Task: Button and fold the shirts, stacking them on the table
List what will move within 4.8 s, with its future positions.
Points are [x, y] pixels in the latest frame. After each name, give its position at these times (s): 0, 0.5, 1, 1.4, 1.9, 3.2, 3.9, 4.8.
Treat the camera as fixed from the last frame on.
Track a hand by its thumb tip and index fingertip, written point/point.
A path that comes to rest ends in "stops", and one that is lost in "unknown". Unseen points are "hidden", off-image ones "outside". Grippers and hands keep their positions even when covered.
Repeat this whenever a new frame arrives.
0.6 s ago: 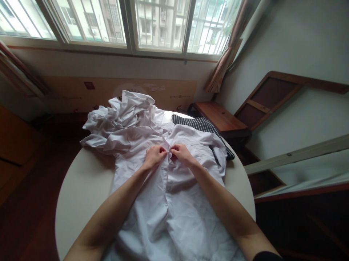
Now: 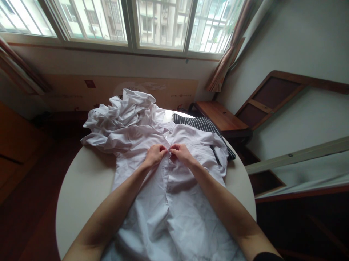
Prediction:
white button-up shirt: [167, 178] [167, 178] [167, 178] [167, 178] [166, 177] [167, 185] [167, 184] [169, 183]
left hand: [167, 151]/[167, 152] [167, 150]/[167, 152] [166, 149]/[167, 153] [164, 150]/[166, 149] [164, 149]/[166, 148] [165, 176]/[163, 173] [164, 171]/[164, 173] [165, 171]/[166, 172]
right hand: [170, 151]/[169, 151] [170, 153]/[168, 152] [168, 151]/[167, 152] [168, 151]/[166, 151] [170, 151]/[169, 153] [173, 174]/[174, 173] [168, 173]/[169, 174] [173, 173]/[167, 170]

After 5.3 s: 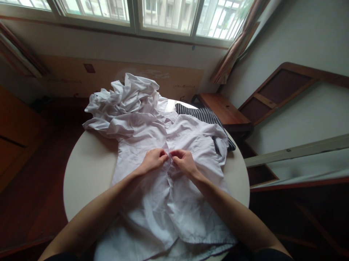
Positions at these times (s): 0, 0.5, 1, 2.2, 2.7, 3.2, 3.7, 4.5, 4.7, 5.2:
white button-up shirt: [170, 167] [169, 167] [168, 167] [167, 170] [167, 166] [168, 155] [167, 143] [168, 154] [168, 156] [165, 156]
left hand: [166, 156]/[166, 159] [165, 156]/[166, 160] [167, 154]/[167, 158] [144, 120]/[142, 112] [140, 116]/[139, 116] [131, 84]/[123, 82] [164, 165]/[159, 156] [149, 213]/[155, 215] [154, 220]/[159, 211] [160, 152]/[162, 152]
right hand: [174, 159]/[168, 155] [171, 158]/[169, 157] [169, 158]/[168, 153] [194, 124]/[198, 115] [191, 123]/[196, 117] [205, 95]/[205, 97] [168, 172]/[169, 159] [194, 211]/[195, 211] [185, 206]/[189, 201] [167, 163]/[167, 161]

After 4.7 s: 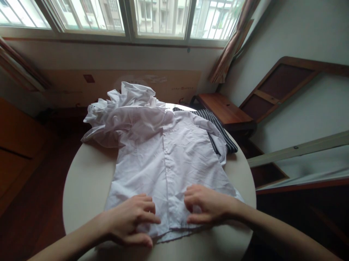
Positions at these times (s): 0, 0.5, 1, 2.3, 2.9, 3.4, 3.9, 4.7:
left hand: [153, 235]/[158, 224] [159, 159]/[161, 159] [168, 175]/[168, 173] [168, 169]/[168, 172] [168, 168]/[167, 174] [165, 168]/[167, 171] [164, 170]/[164, 167] [166, 219]/[157, 207]
right hand: [186, 217]/[190, 212] [166, 171]/[167, 168] [174, 168]/[175, 172] [172, 170]/[169, 171] [171, 172]/[169, 172] [168, 172]/[168, 175] [173, 169]/[171, 168] [169, 198]/[172, 198]

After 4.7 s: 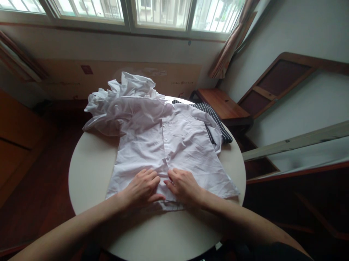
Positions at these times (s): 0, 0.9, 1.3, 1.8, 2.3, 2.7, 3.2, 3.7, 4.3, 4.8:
white button-up shirt: [165, 152] [165, 150] [165, 150] [166, 153] [167, 155] [166, 153] [169, 146] [173, 146] [169, 142] [168, 143]
left hand: [165, 198]/[156, 188] [171, 187]/[164, 170] [165, 176]/[162, 177] [164, 187]/[166, 189] [166, 206]/[177, 183] [160, 147]/[162, 136] [136, 93]/[133, 95] [131, 91]/[127, 87] [111, 124]/[111, 117] [106, 92]/[114, 99]
right hand: [167, 180]/[170, 180] [182, 162]/[178, 153] [185, 158]/[186, 157] [189, 178]/[179, 166] [186, 195]/[176, 187] [195, 105]/[198, 102] [195, 99]/[196, 102] [192, 108]/[191, 105] [144, 121]/[142, 113] [127, 127]/[128, 118]

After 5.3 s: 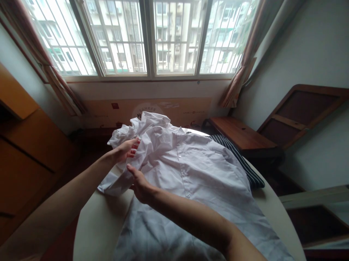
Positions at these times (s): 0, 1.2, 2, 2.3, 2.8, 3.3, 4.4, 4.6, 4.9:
left hand: [140, 140]/[141, 144] [135, 132]/[132, 128] [135, 130]/[134, 133] [145, 120]/[148, 123] [150, 130]/[150, 131] [163, 129]/[154, 129] [172, 161]/[175, 148] [185, 211]/[194, 185] unknown
right hand: [127, 166]/[124, 171] [163, 212]/[160, 187] [184, 203]/[185, 201] [190, 240]/[177, 222] [188, 249]/[174, 240] [181, 246]/[177, 239] [201, 180]/[200, 167] [223, 157]/[230, 148] [237, 150]/[235, 147]

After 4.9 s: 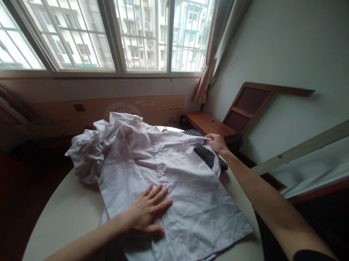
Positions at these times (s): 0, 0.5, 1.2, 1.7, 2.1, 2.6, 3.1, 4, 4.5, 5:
white button-up shirt: [162, 181] [163, 181] [163, 187] [159, 188] [162, 187] [162, 183] stops
right hand: [205, 141]/[204, 139] [217, 146]/[216, 145] [215, 188]/[204, 166] [255, 153]/[253, 151] [203, 222]/[195, 225] [185, 140]/[189, 137] [177, 128]/[176, 123] [184, 140]/[187, 142] [189, 164]/[189, 153] [202, 155]/[201, 151]

